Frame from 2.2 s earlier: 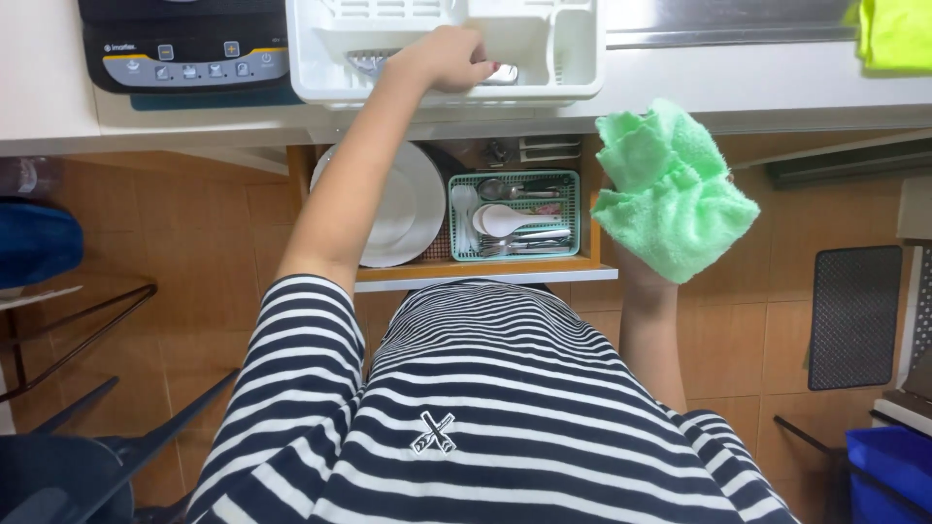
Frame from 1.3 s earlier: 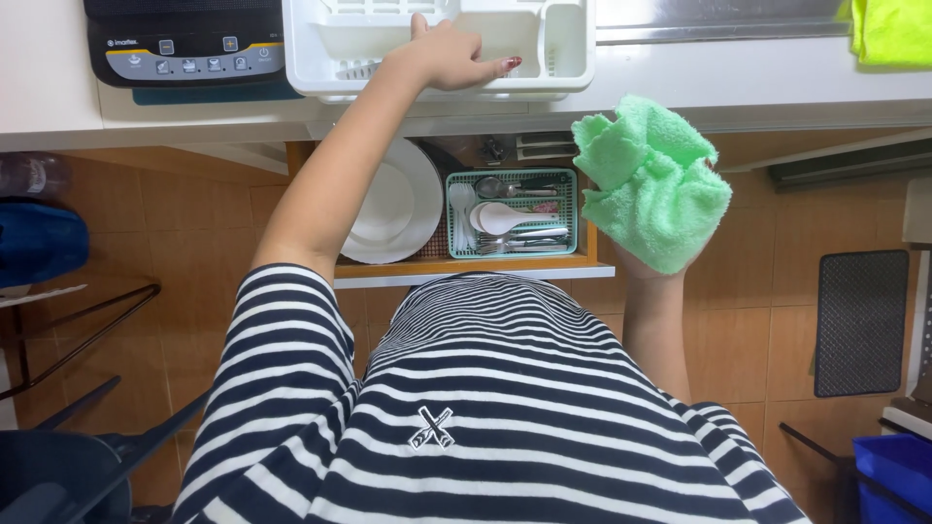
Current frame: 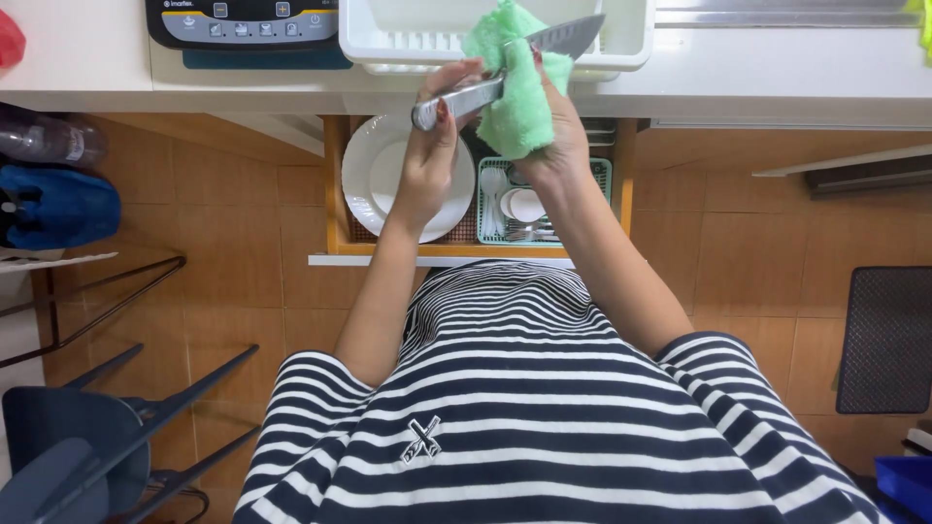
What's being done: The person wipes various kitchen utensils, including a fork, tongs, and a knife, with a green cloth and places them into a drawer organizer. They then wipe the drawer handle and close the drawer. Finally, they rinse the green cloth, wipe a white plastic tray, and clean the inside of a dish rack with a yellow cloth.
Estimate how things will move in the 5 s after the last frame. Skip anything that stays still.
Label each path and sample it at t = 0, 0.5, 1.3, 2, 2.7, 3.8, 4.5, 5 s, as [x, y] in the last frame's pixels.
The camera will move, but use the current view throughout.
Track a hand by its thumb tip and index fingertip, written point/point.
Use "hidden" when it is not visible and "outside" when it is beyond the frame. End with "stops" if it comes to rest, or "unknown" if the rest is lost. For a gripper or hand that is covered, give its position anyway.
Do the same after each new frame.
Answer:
light green cloth: [514, 90] [498, 108] [588, 46] [519, 74] [517, 73] [528, 172] [564, 156] [577, 140]
steel kitchen knife: [507, 76] [505, 59] [513, 105] [500, 122] [498, 125] [482, 96] [532, 170] [536, 164]
left hand: [434, 111]/[455, 74] [490, 140]/[506, 138] [480, 167]/[482, 180] [482, 155]/[484, 179] [481, 157]/[487, 182] [466, 145]/[466, 173] [512, 224]/[513, 229] [503, 213]/[495, 219]
right hand: [542, 59]/[518, 48] [498, 87]/[501, 70] outside [547, 109]/[523, 68] [556, 103]/[521, 79] [560, 177]/[539, 130] [555, 121]/[589, 108] [587, 87]/[605, 85]

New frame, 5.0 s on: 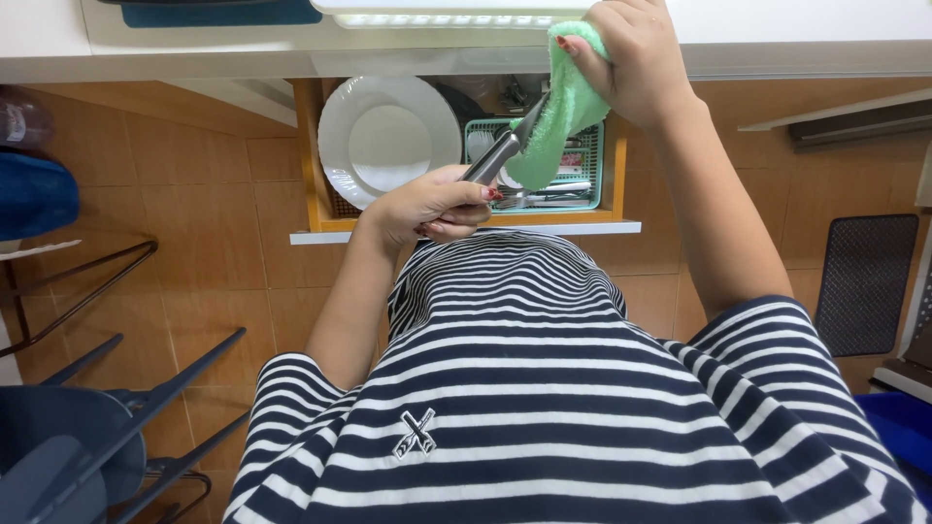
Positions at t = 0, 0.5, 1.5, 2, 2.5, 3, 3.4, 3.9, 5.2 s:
light green cloth: [562, 106] [608, 83] [507, 83] [647, 41] [499, 151] [501, 140] [512, 133] [498, 156] [584, 229]
steel kitchen knife: [520, 134] [482, 81] [511, 153] [491, 106] [502, 98] [536, 114] [508, 103] [421, 127] [503, 203]
left hand: [487, 190]/[479, 196] [466, 153]/[471, 154] [499, 202]/[491, 206] [472, 192]/[472, 199] [469, 137]/[491, 184] [525, 203]/[464, 193] [501, 165]/[489, 123] [448, 154]/[465, 135] [526, 209]/[530, 209]
right hand: [571, 46]/[590, 43] [671, 51]/[649, 56] [503, 81]/[507, 71] [717, 18]/[674, 4] [501, 155]/[481, 156] [502, 146]/[496, 141] [498, 131]/[495, 129] [464, 160]/[480, 157] [563, 244]/[569, 220]

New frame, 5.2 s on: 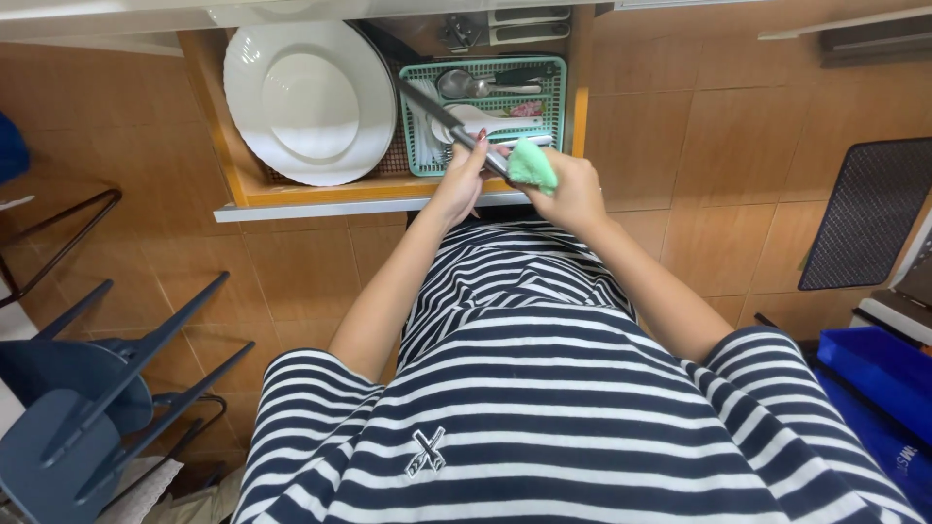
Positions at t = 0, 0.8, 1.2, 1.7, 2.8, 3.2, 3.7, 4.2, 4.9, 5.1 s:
light green cloth: [533, 166] [612, 88] [607, 65] [598, 62] [595, 51] [550, 139] [479, 168] [464, 205] [679, 233] [647, 246]
steel kitchen knife: [456, 130] [516, 85] [519, 80] [536, 65] [536, 56] [528, 57] [528, 57] [528, 57] hidden hidden
left hand: [479, 138]/[486, 137] [545, 77]/[554, 81] [535, 64]/[557, 73] [544, 59]/[552, 67] [505, 100]/[509, 97] [539, 161]/[534, 100] [424, 176]/[434, 166] [389, 177]/[395, 169] [267, 233]/[235, 246] [273, 259]/[295, 266]
right hand: [509, 184]/[516, 155] [584, 108]/[594, 75] [583, 88]/[581, 54] [587, 81]/[588, 63] [584, 71]/[588, 48] [569, 117]/[555, 121] [534, 146]/[553, 129] [494, 212]/[531, 179] [741, 233]/[745, 251] [694, 227]/[694, 234]

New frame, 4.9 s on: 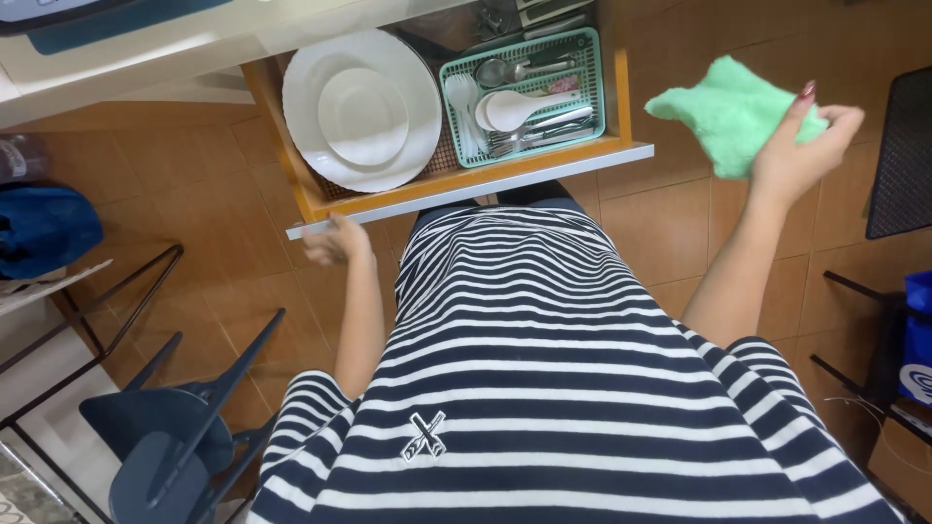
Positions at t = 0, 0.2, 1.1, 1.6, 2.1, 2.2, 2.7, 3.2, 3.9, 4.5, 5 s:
light green cloth: [735, 116] [696, 161] [617, 191] [608, 125] [495, 171] [481, 173] [568, 148] [597, 157] [643, 172] [653, 85] [635, 37]
wooden drawer with white front: [449, 114] [449, 114] [467, 136] [464, 133] [486, 126] stops
left hand: [333, 213]/[306, 230] [337, 244]/[354, 253] [326, 251]/[352, 211] [328, 218]/[338, 226] [338, 224]/[346, 230] [343, 226]/[346, 232] [349, 228]/[355, 236] [473, 193]/[437, 182] [656, 190]/[651, 177] [585, 191]/[556, 138] [583, 214]/[557, 152]
right hand: [800, 95]/[806, 115] [741, 130]/[742, 138] [674, 166]/[654, 162] [611, 181]/[609, 155] [464, 208]/[459, 197] [450, 222]/[444, 201] [569, 192]/[563, 173] [618, 161]/[622, 155] [662, 146]/[663, 141] [639, 104]/[680, 61] [644, 1]/[648, 5]

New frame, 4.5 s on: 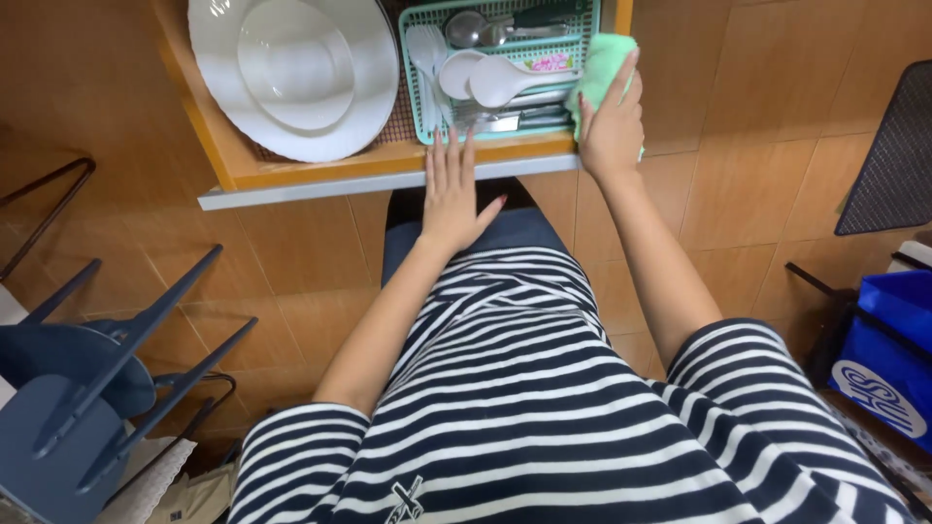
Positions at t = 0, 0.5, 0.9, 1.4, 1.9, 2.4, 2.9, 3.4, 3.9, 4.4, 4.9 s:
light green cloth: [603, 80] [604, 1] [617, 108] [511, 167] [578, 170] [402, 199] [408, 188] [223, 211] [173, 147] [170, 136] [320, 236]
left hand: [505, 201]/[475, 136] [505, 222]/[481, 147] [503, 225]/[478, 151] [492, 229]/[464, 157] [274, 213]/[202, 219] [233, 206]/[251, 204] [227, 198]/[258, 188] [191, 223]/[220, 201] [234, 206]/[238, 198] [237, 222]/[243, 213] [280, 207]/[300, 195]
right hand: [586, 100]/[637, 56] outside [619, 121]/[634, 87] [484, 199]/[486, 166] [544, 199]/[547, 171] [409, 225]/[379, 204] [403, 223]/[386, 186] [231, 219]/[209, 195] [210, 154]/[173, 143] [208, 146]/[172, 132] [330, 209]/[323, 204]

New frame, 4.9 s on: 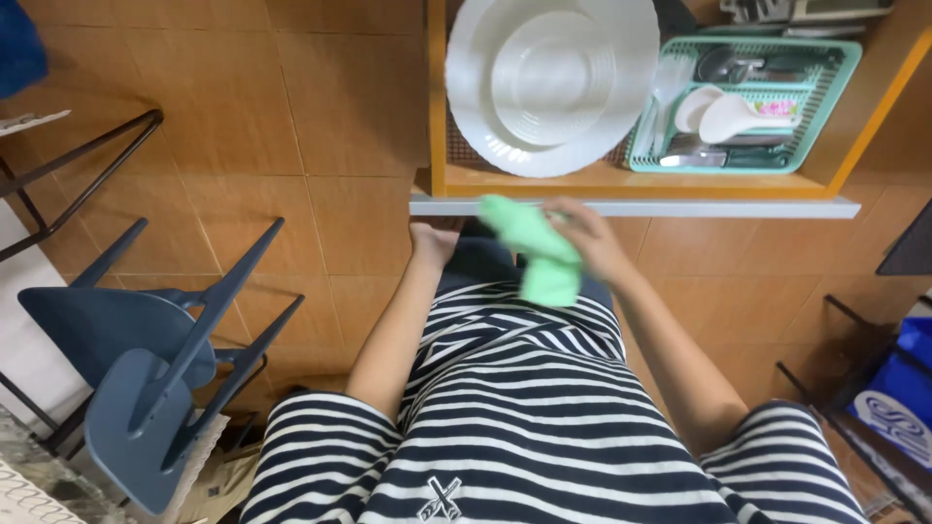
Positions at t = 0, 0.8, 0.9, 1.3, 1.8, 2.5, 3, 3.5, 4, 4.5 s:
light green cloth: [534, 247] [666, 244] [667, 238] [682, 197] [687, 103] [651, 52] [651, 57] [675, 153] outside outside
wooden drawer with white front: [644, 96] [601, 107] [596, 99] [585, 60] outside outside outside outside outside hidden
left hand: [413, 201]/[434, 190] [460, 184]/[485, 169] [455, 181]/[479, 164] [440, 143]/[462, 127] [461, 71]/[451, 64] outside outside [657, 128]/[643, 106] outside outside
right hand: [555, 221]/[541, 213] [732, 225]/[694, 202] [734, 219]/[695, 201] [738, 159]/[701, 160] [758, 58]/[703, 65] [668, 6]/outside [681, 10]/outside [747, 135]/[713, 118] outside outside

